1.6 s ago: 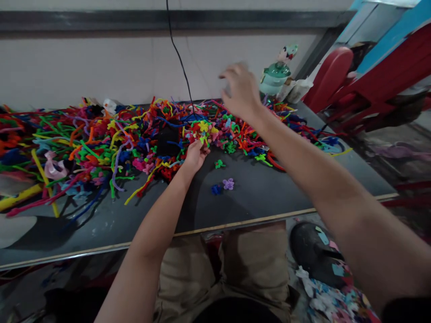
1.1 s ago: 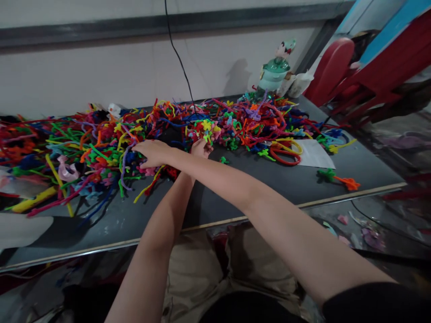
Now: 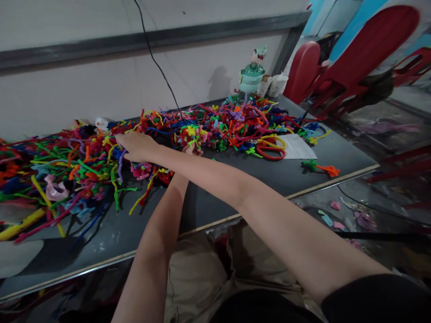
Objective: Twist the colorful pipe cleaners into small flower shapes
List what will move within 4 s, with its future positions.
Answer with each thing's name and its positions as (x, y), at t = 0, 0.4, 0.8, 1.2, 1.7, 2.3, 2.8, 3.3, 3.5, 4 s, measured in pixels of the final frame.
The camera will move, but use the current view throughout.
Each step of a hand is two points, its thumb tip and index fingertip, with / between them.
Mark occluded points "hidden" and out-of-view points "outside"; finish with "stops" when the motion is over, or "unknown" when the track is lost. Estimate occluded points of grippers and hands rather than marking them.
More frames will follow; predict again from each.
multicolored pipe cleaner flower bunch: (191, 137) (191, 140) (190, 137) (190, 135) (190, 136) (189, 136) (196, 137) (197, 134) (200, 134) (204, 137)
blue, green and orange flower cluster: hidden (140, 115) (220, 105) (227, 115) (230, 117) (229, 134) (214, 131) (208, 131) (210, 131) (213, 134)
left hand: (192, 141)/(197, 143) (195, 141)/(195, 143) (193, 141)/(193, 144) (193, 141)/(194, 143) (193, 140)/(193, 143) (194, 140)/(193, 143) (204, 141)/(199, 147) unknown
right hand: (128, 151)/(118, 147) (149, 118)/(129, 103) (215, 112)/(208, 97) (226, 110)/(221, 117) (233, 95)/(219, 103) (222, 143)/(227, 128) (212, 141)/(203, 123) (207, 140)/(206, 123) (207, 139)/(208, 122) (210, 141)/(214, 134)

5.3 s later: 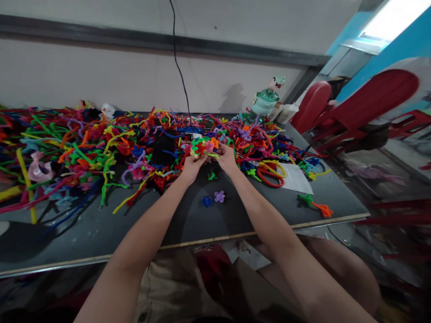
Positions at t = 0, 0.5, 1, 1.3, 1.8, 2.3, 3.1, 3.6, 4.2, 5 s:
right hand: (205, 154)/(210, 147) (215, 147)/(214, 149) (209, 151)/(211, 159) (208, 152)/(213, 160) (207, 153)/(215, 162) (207, 153)/(213, 159) (207, 153)/(214, 159) (206, 152)/(206, 159) (207, 151)/(207, 154) (206, 151)/(210, 158)

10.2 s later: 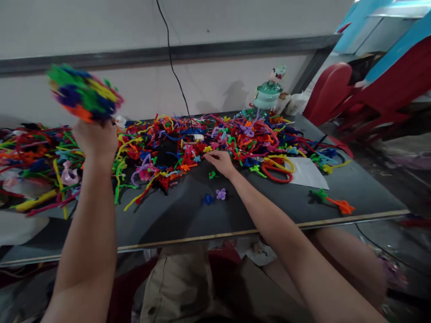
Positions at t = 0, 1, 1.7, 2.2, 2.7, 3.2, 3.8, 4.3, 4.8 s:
tangled purple pipe cleaners: hidden (246, 129) (246, 129) (246, 129) (231, 124) (240, 131) (250, 140) stops
curved lavender pipe cleaner: hidden (218, 129) (229, 73) hidden hidden hidden hidden hidden hidden
magenta pipe cleaner: hidden hidden hidden hidden hidden hidden (215, 51) (209, 156) (215, 155)
left hand: (118, 114)/(116, 126) (220, 184)/(227, 182) (205, 166)/(210, 162) (209, 167)/(213, 162) (210, 165)/(213, 158) (212, 168)/(216, 163) (218, 177)/(219, 171) (206, 163)/(205, 151) (199, 161)/(198, 162)
right hand: (204, 155)/(203, 157) (223, 141)/(222, 129) (225, 88)/(225, 99) (244, 114)/(254, 115) (223, 103)/(224, 111) (224, 118)/(225, 117) (230, 71)/(218, 72) (211, 160)/(207, 159) (218, 157)/(217, 157)

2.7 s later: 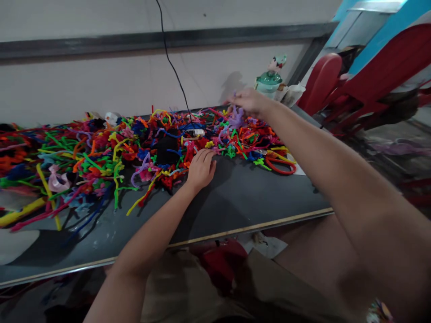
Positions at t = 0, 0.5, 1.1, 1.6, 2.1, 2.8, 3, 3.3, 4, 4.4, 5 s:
tangled purple pipe cleaners: (236, 117) (245, 125) (254, 133) (254, 133) (254, 133) (254, 133) (254, 133) (254, 133) hidden hidden hidden
magenta pipe cleaner: hidden hidden (219, 37) (212, 152) (220, 151) (224, 156) (228, 143) hidden hidden hidden hidden
left hand: (215, 161)/(217, 154) (217, 164)/(220, 159) (223, 173)/(224, 167) (211, 160)/(209, 147) (203, 158)/(201, 159) (215, 166)/(214, 164) (212, 164)/(213, 157) (216, 168)/(219, 164) (224, 176)/(225, 175) (223, 176)/(226, 176) (211, 160)/(207, 147)
right hand: (225, 95)/(226, 105) (224, 113)/(224, 112) (234, 59)/(221, 61) (215, 156)/(210, 155) (223, 152)/(221, 153) (226, 156)/(222, 155) (243, 137)/(241, 140) (268, 128)/(280, 117) (214, 126)/(211, 121) unknown

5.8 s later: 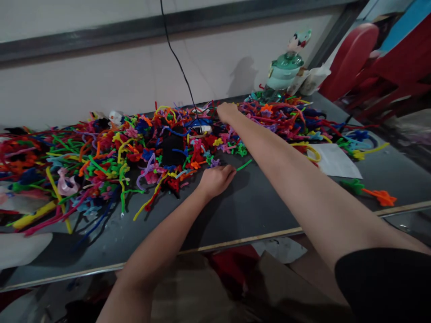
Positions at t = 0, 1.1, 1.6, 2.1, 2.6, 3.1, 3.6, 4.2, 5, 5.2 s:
light blue pipe cleaner: hidden (233, 157) (231, 157) (231, 157) (231, 157) (231, 157) hidden hidden (226, 148) (232, 140)
light blue pipe cleaner: hidden hidden hidden hidden (219, 124) (206, 150) (208, 151) (210, 146) (208, 146) (203, 146)
left hand: (233, 173)/(231, 172) (221, 163)/(220, 152) (229, 174)/(243, 160) (231, 173)/(235, 159) (229, 163)/(226, 152) (207, 149)/(209, 156) (213, 150)/(211, 156) (214, 151)/(213, 154) (212, 149)/(214, 151) (209, 150)/(210, 146)

